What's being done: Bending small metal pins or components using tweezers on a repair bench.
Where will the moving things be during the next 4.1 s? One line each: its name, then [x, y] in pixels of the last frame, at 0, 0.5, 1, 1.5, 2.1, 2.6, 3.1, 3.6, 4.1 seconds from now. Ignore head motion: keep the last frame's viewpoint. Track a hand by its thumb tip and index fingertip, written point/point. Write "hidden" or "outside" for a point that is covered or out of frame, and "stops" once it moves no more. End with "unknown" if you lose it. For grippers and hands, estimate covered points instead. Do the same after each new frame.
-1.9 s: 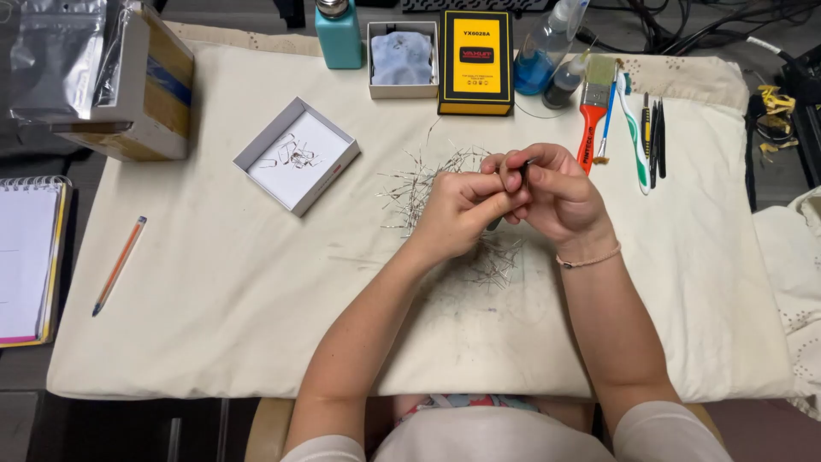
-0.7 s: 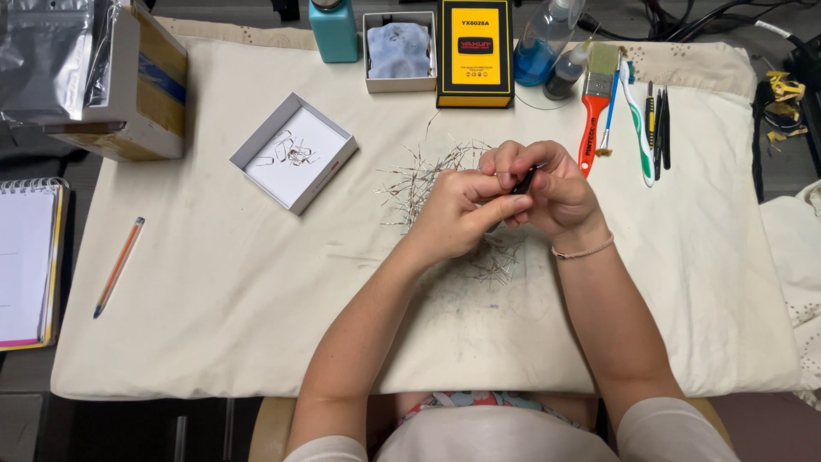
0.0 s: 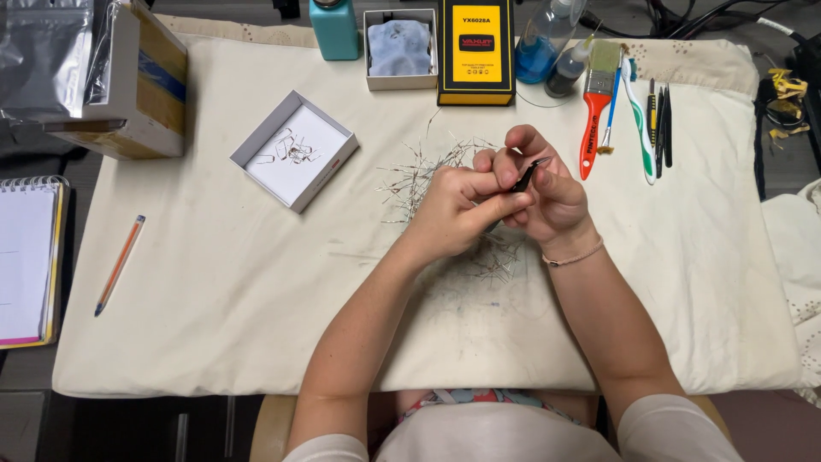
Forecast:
black curved tweezers: [518, 189] [513, 188] [506, 184] [372, 112] [308, 119] [307, 116] [327, 110] [428, 135] [467, 147]
thin metal pin: [545, 160] [538, 154] [530, 147] [314, 82] hidden hidden hidden hidden hidden
thin metal pin: hidden hidden hidden hidden hidden [444, 201] [452, 177] [487, 140] [492, 146]
left hand: [526, 199]/[531, 208] [523, 198]/[530, 197] [515, 190]/[523, 188] [361, 98]/[377, 90] [287, 115]/[299, 107] [284, 111]/[302, 102] [307, 100]/[327, 96] [442, 134]/[445, 123] [484, 150]/[488, 140]
right hand: [540, 174]/[510, 137] [532, 175]/[515, 152] [543, 170]/[499, 138] [458, 200]/[453, 170] [452, 217]/[454, 182] [451, 209]/[449, 201] [456, 181]/[456, 177] [495, 136]/[497, 121] [502, 143]/[503, 137]

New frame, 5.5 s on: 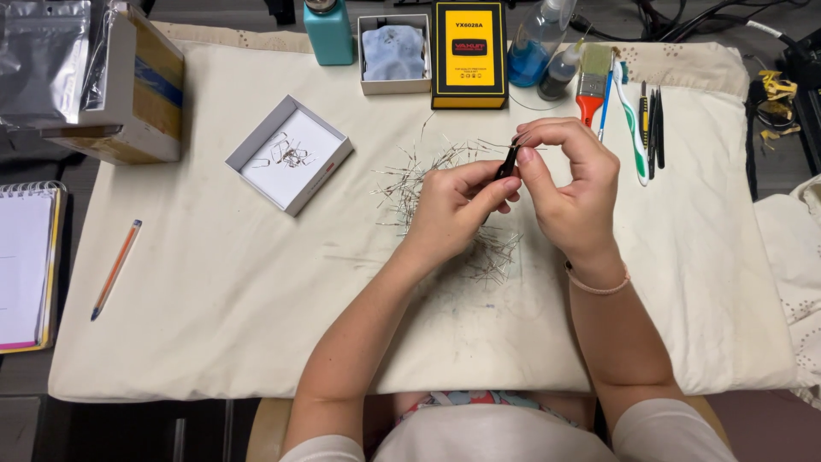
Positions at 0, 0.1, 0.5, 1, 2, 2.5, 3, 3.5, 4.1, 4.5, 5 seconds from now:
black curved tweezers: [503, 175] [501, 177] [503, 178] [501, 181] [519, 194] [518, 194] [522, 199] [519, 197] [514, 187] [501, 173] [505, 179]
thin metal pin: [518, 139] [519, 137] [523, 140] [522, 142] [537, 164] [537, 165] [542, 176] [534, 172] [532, 160] [522, 148] [533, 162]
left hand: [515, 182]/[519, 172] [512, 180]/[520, 175] [511, 183]/[520, 177] [508, 182]/[521, 182] [525, 195]/[532, 207] [525, 197]/[532, 210] [529, 205]/[534, 205] [524, 204]/[533, 208] [518, 193]/[524, 208] [503, 180]/[514, 174] [502, 191]/[511, 185]
right hand: [523, 143]/[524, 147] [523, 144]/[522, 147] [525, 150]/[525, 150] [531, 151]/[529, 144] [539, 171]/[511, 168] [542, 179]/[511, 167] [544, 185]/[517, 175] [542, 183]/[525, 139] [540, 184]/[507, 138] [506, 172]/[514, 154] [519, 168]/[522, 168]

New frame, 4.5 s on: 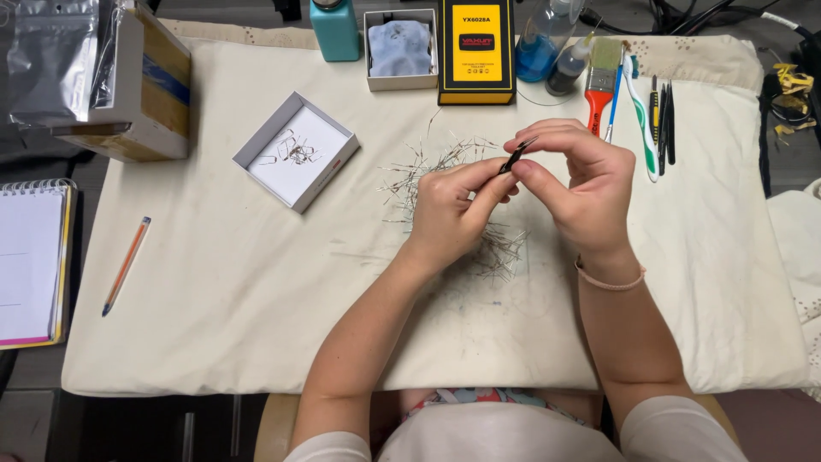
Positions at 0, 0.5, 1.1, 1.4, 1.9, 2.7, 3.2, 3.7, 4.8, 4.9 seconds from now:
black curved tweezers: [507, 167] [511, 173] [506, 176] [409, 124] [304, 124] [335, 113] [439, 146] [460, 163] [461, 168] [456, 162]
thin metal pin: [529, 141] [539, 155] [526, 139] [375, 80] hidden hidden hidden hidden hidden hidden
thin metal pin: hidden hidden hidden hidden hidden [452, 190] [470, 147] [477, 164] stops
left hand: [509, 173]/[520, 168] [508, 184]/[517, 178] [514, 182]/[523, 182] [405, 108]/[420, 106] [281, 115]/[295, 108] [315, 96]/[335, 88] [451, 140]/[453, 125] [472, 166]/[476, 151] [480, 178]/[481, 161] [475, 169]/[476, 152]
right hand: [512, 165]/[520, 147] [525, 162]/[528, 161] [521, 168]/[525, 175] [508, 166]/[503, 141] [465, 232]/[459, 175] [456, 197]/[457, 194] [477, 159]/[474, 154] [480, 165]/[485, 146] [478, 168]/[486, 165] [486, 169]/[488, 162]

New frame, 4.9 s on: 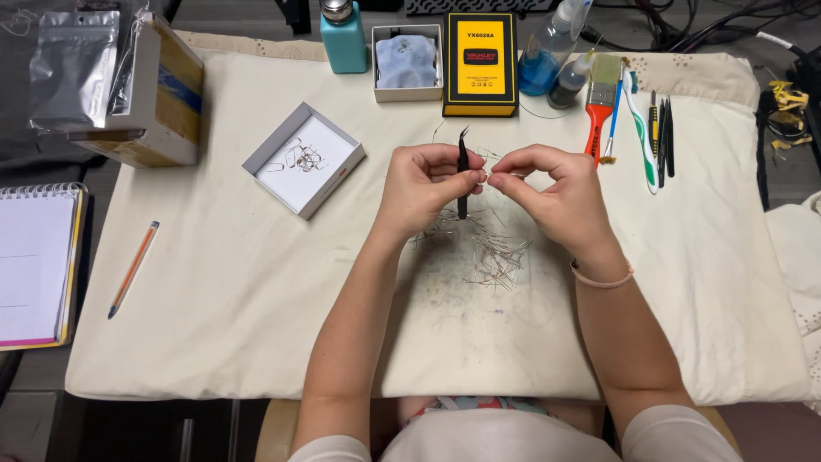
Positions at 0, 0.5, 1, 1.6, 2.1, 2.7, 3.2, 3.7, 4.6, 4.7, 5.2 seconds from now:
black curved tweezers: [462, 172] [491, 180] [506, 192] [507, 193] [527, 211] [525, 211] [527, 210] [526, 212] [526, 216] [523, 213] [499, 181]
thin metal pin: [488, 176] [563, 130] [527, 154] [525, 155] [546, 175] [517, 178] [527, 180] [541, 181] [549, 179] [543, 178] [515, 160]
left hand: [481, 179]/[481, 163] [508, 185]/[508, 160] [526, 193]/[527, 175] [521, 191]/[525, 178] [539, 210]/[544, 202] [539, 208]/[545, 206] [538, 210]/[542, 208] [541, 215]/[543, 201] [536, 220]/[536, 211] [534, 217]/[533, 208] [505, 190]/[509, 180]
right hand: [492, 179]/[493, 172] [578, 128]/[570, 124] [532, 156]/[530, 159] [530, 158]/[526, 160] [561, 179]/[528, 177] [555, 181]/[522, 182] [542, 186]/[515, 171] [544, 193]/[521, 174] [544, 200]/[522, 165] [552, 192]/[519, 163] [502, 186]/[511, 170]

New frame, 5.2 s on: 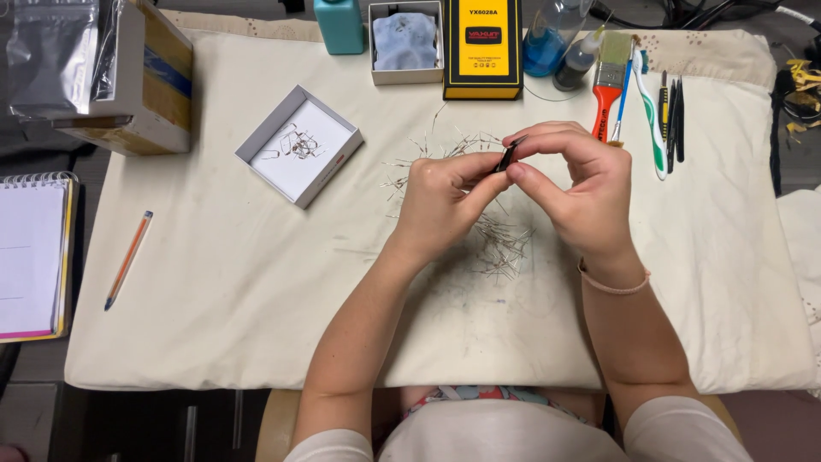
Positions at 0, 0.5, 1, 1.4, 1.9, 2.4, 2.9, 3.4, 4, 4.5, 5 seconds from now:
black curved tweezers: [502, 164] [448, 138] [326, 113] [316, 116] [414, 106] [469, 134] [459, 131] [471, 147] [472, 148] [461, 149] [460, 142]
thin metal pin: [518, 141] [430, 96] hidden hidden hidden hidden hidden hidden hidden hidden hidden
thin metal pin: hidden hidden hidden hidden hidden hidden [478, 173] [506, 141] [524, 137] [503, 139] [518, 125]
left hand: [508, 174]/[511, 162] [460, 124]/[456, 115] [301, 110]/[315, 106] [293, 117]/[315, 100] [411, 95]/[430, 100] [476, 128]/[491, 139] [466, 125]/[482, 135] [504, 149]/[497, 146] [496, 152]/[501, 142] [490, 144]/[494, 147] [498, 145]/[495, 123]
right hand: [505, 169]/[515, 153] [520, 154]/[525, 137] [470, 235]/[461, 185] [456, 222]/[457, 191] [441, 209]/[448, 188] [465, 190]/[474, 191] [485, 184]/[481, 174] [512, 145]/[522, 126] [540, 117]/[550, 103] [514, 140]/[515, 129] [523, 130]/[526, 123]

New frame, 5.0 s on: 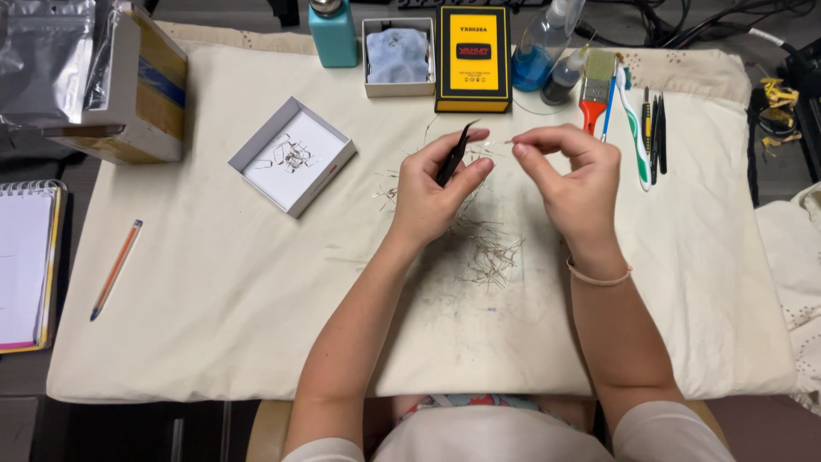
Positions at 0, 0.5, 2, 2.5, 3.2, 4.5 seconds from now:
black curved tweezers: [453, 157] [492, 166] [511, 182] [512, 179] [517, 185] [496, 172]
thin metal pin: [509, 141] [513, 145] [498, 163] [507, 163] [533, 160] [514, 142]
left hand: [490, 160]/[487, 139] [498, 168]/[514, 171] [511, 186]/[523, 210] [513, 182]/[524, 206] [523, 186]/[533, 208] [502, 176]/[514, 191]
right hand: [514, 145]/[517, 139] [517, 150]/[522, 146] [539, 169]/[515, 160] [531, 173]/[509, 159] [535, 181]/[512, 165] [548, 167]/[512, 127]

